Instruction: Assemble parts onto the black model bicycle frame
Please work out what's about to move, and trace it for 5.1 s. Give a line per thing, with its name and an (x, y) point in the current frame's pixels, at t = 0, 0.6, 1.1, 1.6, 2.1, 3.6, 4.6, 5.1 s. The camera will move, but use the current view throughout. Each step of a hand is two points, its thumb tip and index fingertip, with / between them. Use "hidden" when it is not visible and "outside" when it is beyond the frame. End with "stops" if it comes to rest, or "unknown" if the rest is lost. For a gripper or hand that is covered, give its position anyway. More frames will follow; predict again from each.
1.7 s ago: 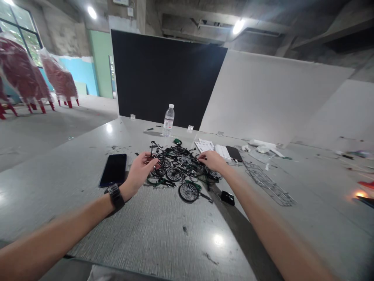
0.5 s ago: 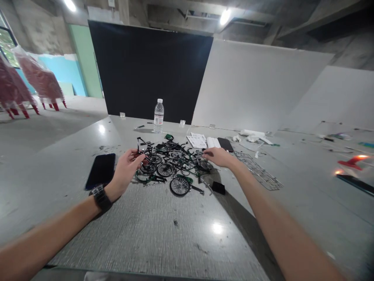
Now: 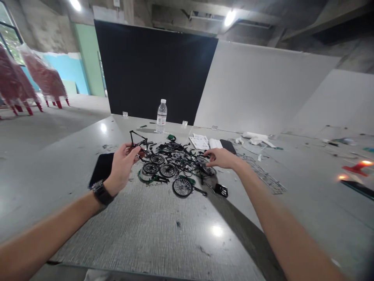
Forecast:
black model bicycle frame: (138, 143) (128, 137) (129, 137) (132, 140) (133, 139) (144, 145) (146, 147) (147, 148)
left hand: (142, 146)/(138, 146) (131, 138)/(127, 139) (133, 139)/(129, 141) (136, 141)/(132, 143) (137, 142)/(133, 144) (146, 149)/(141, 150) (148, 152)/(143, 151) (149, 153)/(143, 152)
right hand: (204, 163)/(202, 156) (173, 144)/(171, 142) (187, 143)/(187, 142) (178, 147)/(178, 144) (188, 142)/(187, 142) (191, 172)/(188, 168) (219, 187)/(218, 182) (205, 173)/(206, 162)

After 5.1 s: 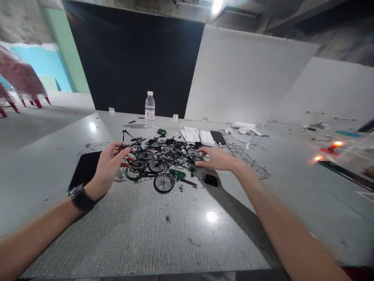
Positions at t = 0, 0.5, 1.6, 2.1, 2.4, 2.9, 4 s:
right hand: (195, 164)/(196, 153) (210, 148)/(209, 149) (193, 156)/(195, 155) (182, 146)/(182, 140) (181, 145)/(180, 140) (176, 149)/(173, 148) (175, 150)/(176, 154)

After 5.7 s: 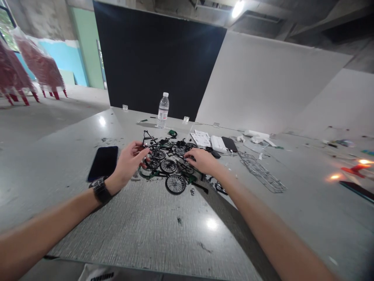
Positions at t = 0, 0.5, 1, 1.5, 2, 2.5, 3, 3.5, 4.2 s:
right hand: (187, 158)/(184, 158) (198, 164)/(196, 162) (198, 155)/(199, 155) (202, 155)/(199, 153) (198, 160)/(196, 158) (212, 150)/(208, 154) (203, 166)/(208, 162) (210, 167)/(209, 162) (187, 148)/(189, 145)

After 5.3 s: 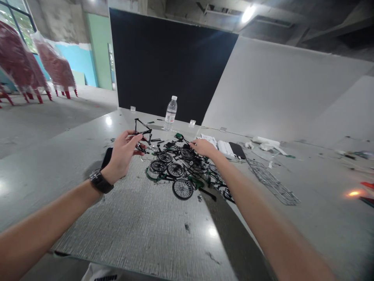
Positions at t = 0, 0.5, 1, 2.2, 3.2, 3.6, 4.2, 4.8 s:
black model bicycle frame: (143, 133) (144, 133) (146, 134) (147, 135) (148, 135) (148, 135) (153, 138) (154, 139)
small black triangular frame part: (188, 142) (195, 141) (200, 138) (211, 150) hidden hidden hidden hidden
left hand: (144, 134)/(141, 135) (146, 135)/(142, 136) (148, 136)/(144, 137) (149, 138)/(145, 138) (150, 138)/(145, 139) (152, 138)/(146, 139) (155, 142)/(149, 143) (156, 143)/(150, 144)
right hand: (190, 143)/(192, 148) (197, 141)/(196, 146) (203, 138)/(201, 143) (215, 151)/(211, 150) (215, 149)/(207, 143) (224, 152)/(219, 151) (219, 182)/(218, 169) (219, 173)/(219, 169)

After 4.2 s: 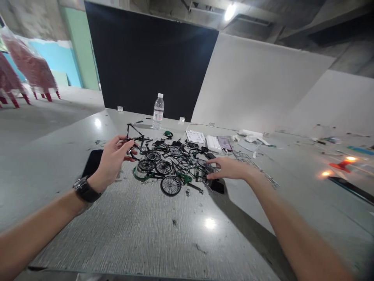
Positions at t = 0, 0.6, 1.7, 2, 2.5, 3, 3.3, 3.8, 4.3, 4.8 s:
black spoked model wheel: (146, 165) (146, 165) (146, 165) (146, 165) (146, 165) (143, 162) (146, 155) (151, 152) (153, 149) (153, 149)
right hand: (206, 174)/(205, 162) (206, 166)/(206, 162) (166, 200)/(164, 184) (168, 176)/(166, 170) (151, 166)/(152, 164) (147, 167)/(150, 163) (151, 160)/(154, 160) (163, 158)/(163, 156) (164, 158)/(162, 153) (147, 163)/(149, 159)

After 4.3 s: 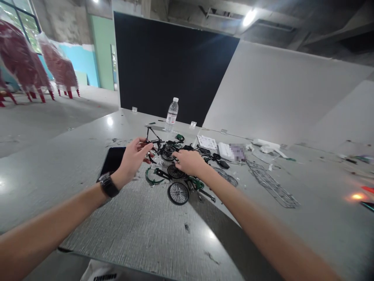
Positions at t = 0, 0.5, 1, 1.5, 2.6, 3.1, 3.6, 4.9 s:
black model bicycle frame: (154, 140) (154, 141) (167, 150) (177, 160) (178, 169) (176, 169) stops
small silver bicycle part: hidden hidden (182, 165) (192, 164) (187, 165) stops
left hand: (155, 143)/(150, 144) (156, 144)/(151, 145) (166, 153)/(162, 152) (177, 168)/(174, 165) (178, 173)/(178, 169) (177, 169)/(176, 167) (178, 171)/(177, 166) (174, 166)/(173, 162)
right hand: (177, 162)/(175, 157) (161, 165)/(162, 161) (181, 166)/(180, 163) (193, 166)/(191, 163) (198, 169)/(188, 163) (192, 171)/(185, 165) (187, 166)/(185, 163) (188, 166)/(185, 166)

